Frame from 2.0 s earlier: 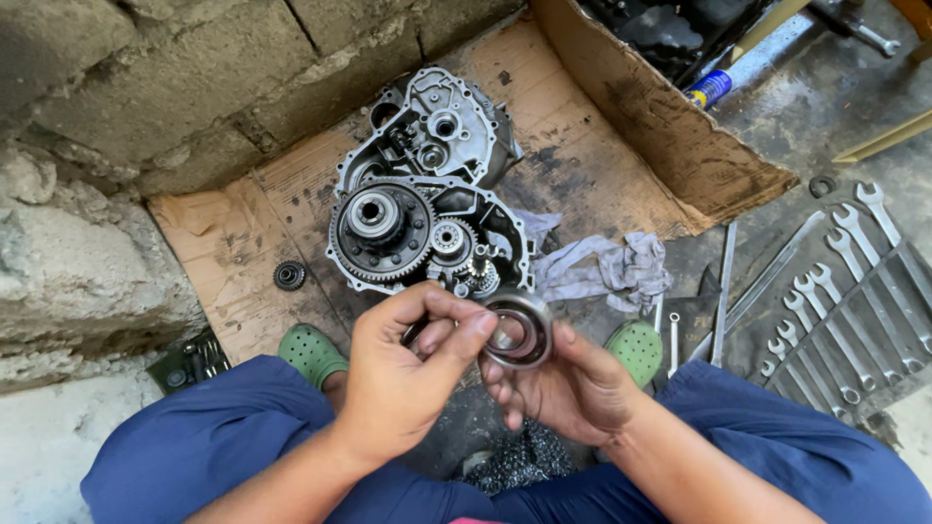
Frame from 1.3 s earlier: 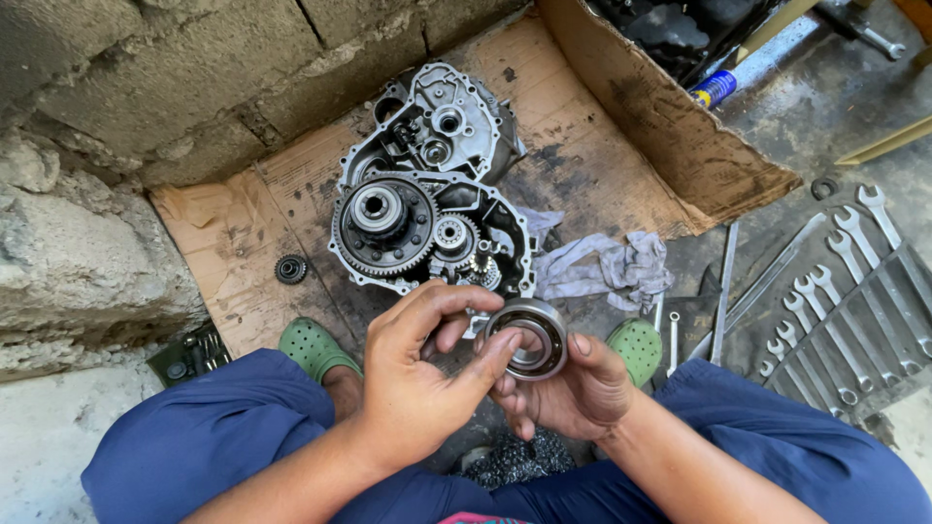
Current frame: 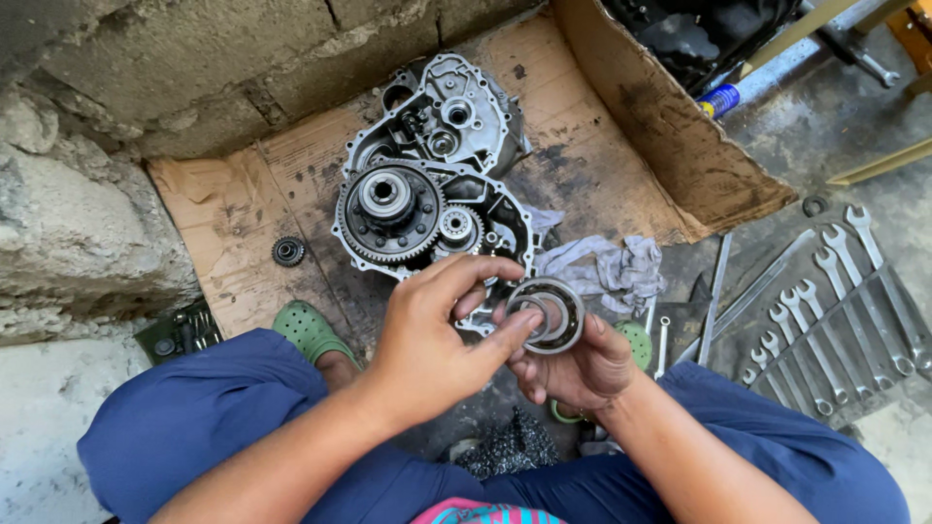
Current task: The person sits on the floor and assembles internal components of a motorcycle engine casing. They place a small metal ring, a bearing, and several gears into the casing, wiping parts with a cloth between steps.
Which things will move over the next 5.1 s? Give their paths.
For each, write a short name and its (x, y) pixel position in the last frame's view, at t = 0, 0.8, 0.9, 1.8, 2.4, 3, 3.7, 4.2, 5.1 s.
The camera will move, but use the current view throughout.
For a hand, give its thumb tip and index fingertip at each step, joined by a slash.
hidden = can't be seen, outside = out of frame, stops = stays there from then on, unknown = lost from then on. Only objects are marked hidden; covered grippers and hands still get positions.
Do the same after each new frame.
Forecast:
steel ball bearing: (545, 316) (536, 308) (537, 307) (529, 307) (519, 298) (575, 232) (559, 238) (562, 238) (567, 228)
thin metal ring: hidden (497, 288) (496, 298) (513, 306) (505, 294) (479, 235) (474, 241) (474, 246) hidden
left hand: (532, 321)/(518, 270) (474, 305)/(493, 251) (473, 302)/(483, 250) (519, 342)/(510, 306) (500, 315)/(494, 289) (461, 238)/(469, 239) (462, 237)/(465, 238) (460, 246)/(464, 243) (461, 262)/(454, 233)
right hand: (595, 318)/(509, 311) (587, 311)/(500, 307) (587, 311)/(503, 307) (571, 313)/(512, 305) (526, 324)/(502, 291) (574, 257)/(565, 231) (565, 265)/(560, 229) (567, 264)/(565, 230) (568, 258)/(570, 221)

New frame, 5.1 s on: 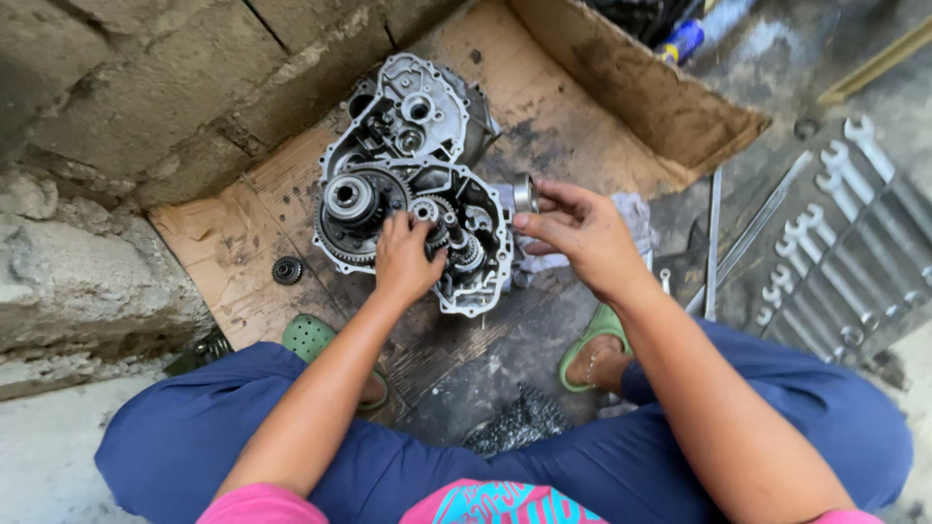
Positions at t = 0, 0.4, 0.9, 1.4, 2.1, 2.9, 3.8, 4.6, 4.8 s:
steel ball bearing: (524, 195) (472, 218) (484, 219) (492, 231) stops
left hand: (444, 251)/(432, 225) (398, 215)/(384, 194) (369, 247)/(358, 224) (377, 243)/(363, 218) (392, 249)/(379, 224) (400, 250)/(384, 230) (401, 250)/(386, 232) (306, 216)/(291, 197) (314, 222)/(298, 205)
right hand: (527, 223)/(530, 189) (468, 244)/(478, 197) (484, 246)/(486, 200) (498, 251)/(486, 212) (492, 248)/(475, 207) (493, 251)/(492, 221) (485, 257)/(487, 221) (490, 253)/(483, 213) (497, 249)/(484, 211)

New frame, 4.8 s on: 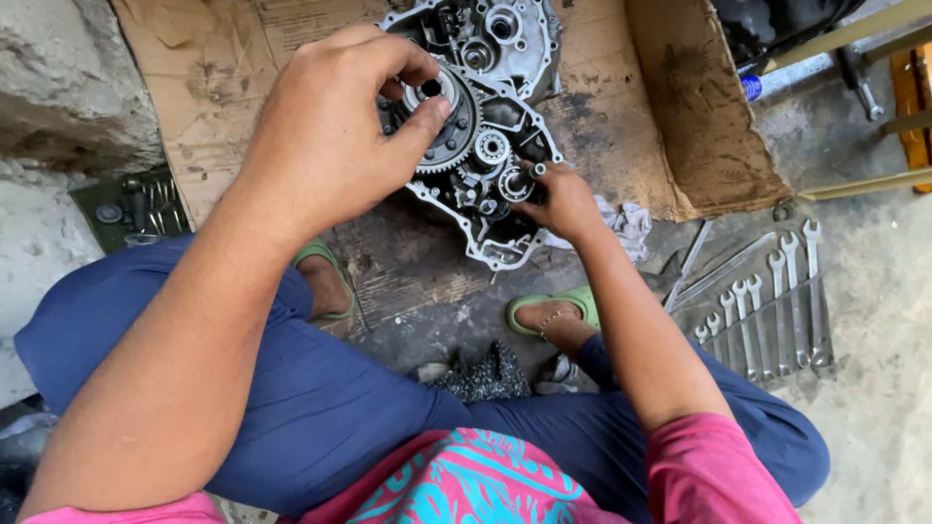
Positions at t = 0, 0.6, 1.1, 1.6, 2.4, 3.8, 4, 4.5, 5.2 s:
steel ball bearing: (515, 183) (521, 183) (597, 151) (560, 172) (524, 181) (522, 184) (524, 186) (525, 188) (549, 170)
left hand: (434, 107)/(423, 76) (390, 95)/(371, 60) (413, 97)/(400, 65) (426, 103)/(408, 73) (438, 113)/(418, 84) (443, 118)/(423, 88) (450, 115)/(431, 84) (448, 107)/(431, 74) (442, 130)/(423, 98)
right hand: (518, 207)/(522, 163) (511, 207)/(519, 162) (612, 160)/(589, 142) (582, 158)/(563, 162) (533, 199)/(538, 167) (509, 204)/(531, 167) (508, 203)/(531, 176) (508, 203)/(536, 185) (531, 191)/(566, 151)

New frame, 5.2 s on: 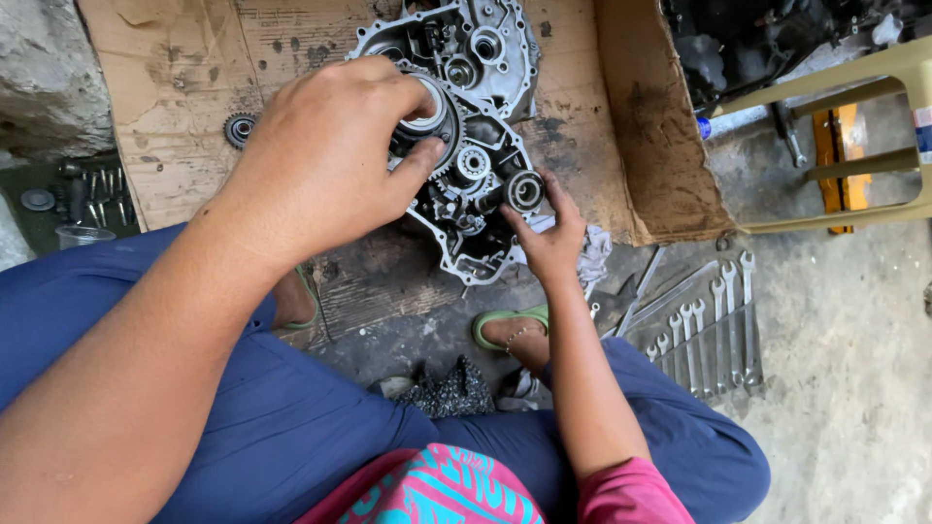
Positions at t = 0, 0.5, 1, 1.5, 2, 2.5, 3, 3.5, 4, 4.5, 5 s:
steel ball bearing: (524, 191) (539, 189) (542, 186) (677, 153) (680, 202) (577, 199) (585, 253) (580, 244) (581, 248) (555, 203) (543, 205)
small dark gear with hub: (240, 130) (240, 130) (240, 130) (240, 130) (249, 125) (290, 86) (628, 242) (629, 238) (630, 210) (545, 189) (525, 191)
left hand: (433, 151)/(416, 117) (426, 156)/(411, 118) (425, 154)/(409, 123) (254, 64)/(226, 34) (240, 136)/(230, 123) (214, 81)/(233, 69) (452, 190)/(476, 167) (470, 191)/(491, 169) (478, 180)/(499, 172) (464, 171)/(474, 166) (458, 186)/(463, 176)
right hand: (506, 210)/(541, 174) (516, 205)/(551, 173) (521, 204)/(553, 170) (648, 182)/(665, 152) (709, 202)/(683, 192) (549, 200)/(563, 187) (518, 269)/(576, 181) (512, 261)/(573, 176) (616, 219)/(537, 190) (508, 215)/(542, 161) (504, 221)/(523, 159)

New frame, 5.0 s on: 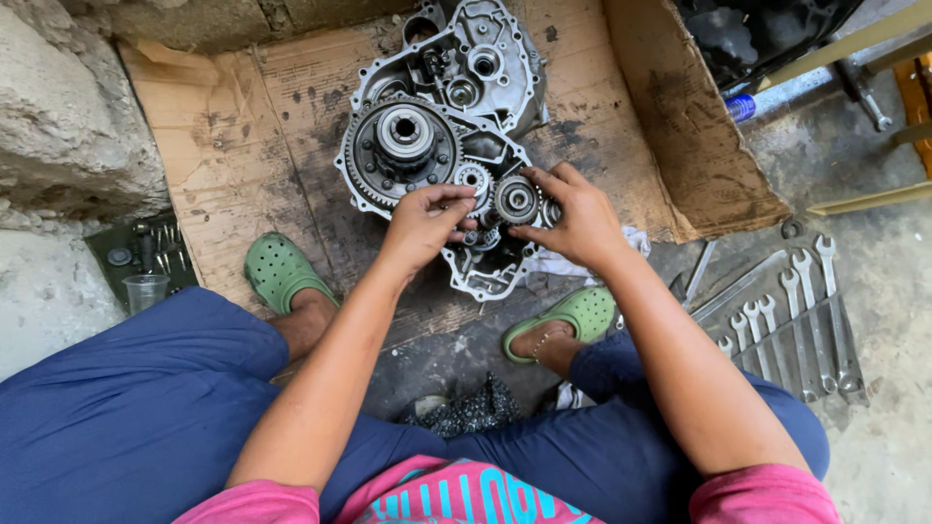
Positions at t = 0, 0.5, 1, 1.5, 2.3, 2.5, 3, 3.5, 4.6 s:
steel ball bearing: (552, 211) (545, 211) (558, 228) (588, 160) (608, 93) (614, 99) (612, 122) (599, 123) hidden
small dark gear with hub: (515, 199) (513, 198) (510, 199) (504, 192) (514, 172) (505, 176) (469, 182) (456, 174) (472, 187)
left hand: (468, 204)/(474, 193) (489, 203)/(490, 197) (499, 176)/(498, 173) (492, 217)/(492, 155) (463, 196)/(471, 143) (446, 146)/(456, 147) (417, 128)/(444, 171) (416, 141)/(429, 152) (440, 165)/(440, 161)
right hand: (514, 232)/(526, 168) (510, 236)/(519, 172) (519, 237)/(537, 198) (563, 166)/(578, 151) (595, 110)/(610, 98) (594, 113)/(608, 101) (594, 134)/(605, 122) (581, 136)/(591, 122) (574, 148)/(581, 137)

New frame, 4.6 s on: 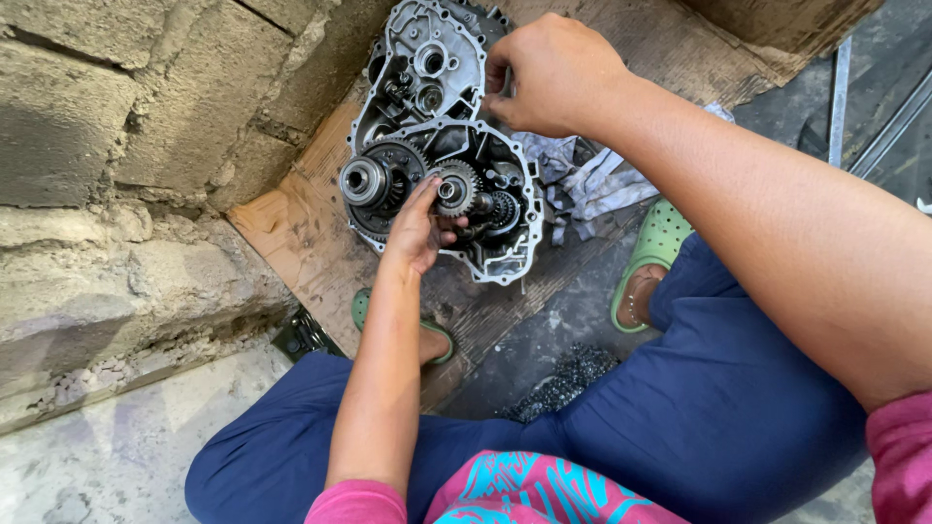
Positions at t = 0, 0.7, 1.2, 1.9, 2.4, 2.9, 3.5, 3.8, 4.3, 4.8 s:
steel ball bearing: hidden hidden hidden hidden (497, 160) (505, 155) (521, 177) (536, 169) (532, 183) (535, 186)
small dark gear with hub: (453, 189) (450, 187) (410, 167) (244, 216) (234, 240) (214, 229) (235, 232) (228, 236) (242, 234) (260, 227)
left hand: (434, 181)/(444, 172) (469, 215)/(437, 166) (430, 192)/(400, 148) (261, 240)/(252, 197) (244, 265)/(240, 218) (222, 259)/(224, 207) (240, 264)/(244, 211) (233, 267)/(240, 213) (249, 265)/(250, 211) (272, 259)/(268, 208)
right hand: (493, 109)/(500, 92) (490, 113)/(499, 96) (486, 116)/(497, 98) (494, 186)/(497, 147) (514, 184)/(503, 155) (496, 202)/(503, 143) (522, 206)/(515, 159) (528, 202)/(538, 156) (531, 206)/(524, 163) (535, 209)/(536, 177)

